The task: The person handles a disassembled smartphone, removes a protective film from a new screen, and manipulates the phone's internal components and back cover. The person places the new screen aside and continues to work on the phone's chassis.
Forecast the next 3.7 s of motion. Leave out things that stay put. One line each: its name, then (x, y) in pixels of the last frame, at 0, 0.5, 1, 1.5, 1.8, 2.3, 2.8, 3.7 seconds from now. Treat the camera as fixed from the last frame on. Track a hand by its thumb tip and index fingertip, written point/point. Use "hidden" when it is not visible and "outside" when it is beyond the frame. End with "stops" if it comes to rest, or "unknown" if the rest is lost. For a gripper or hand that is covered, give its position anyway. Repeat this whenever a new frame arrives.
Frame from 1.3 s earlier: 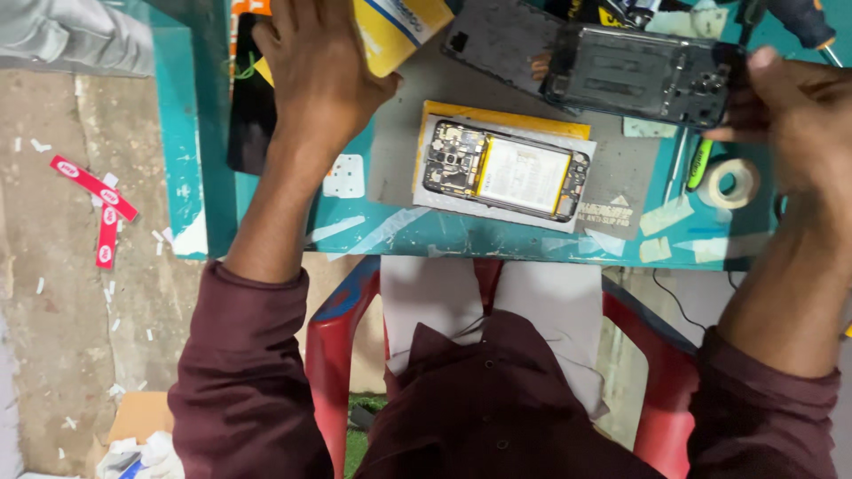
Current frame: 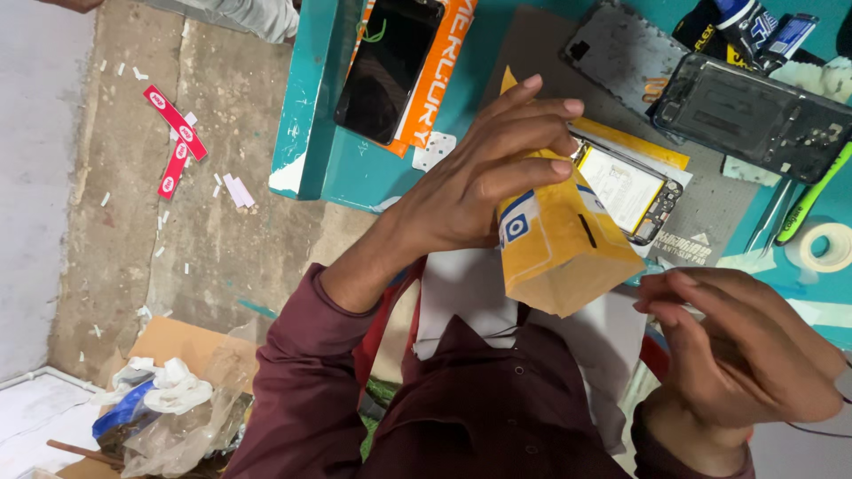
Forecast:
yellow padded envelope: (556, 213) (554, 202) (529, 90) (476, 33) (476, 25) hidden hidden (449, 39)
left hand: (568, 222)/(560, 171) (556, 204)/(562, 159) (521, 119)/(552, 47) (486, 29)/outside (496, 21)/outside unknown
right hand: (659, 284)/(680, 274) (656, 269)/(672, 267) (688, 78)/(623, 55) (769, 29)/(730, 24) (781, 52)/(744, 45) (791, 71)/(750, 70) (576, 64)/(567, 48) (572, 55)/(548, 34)

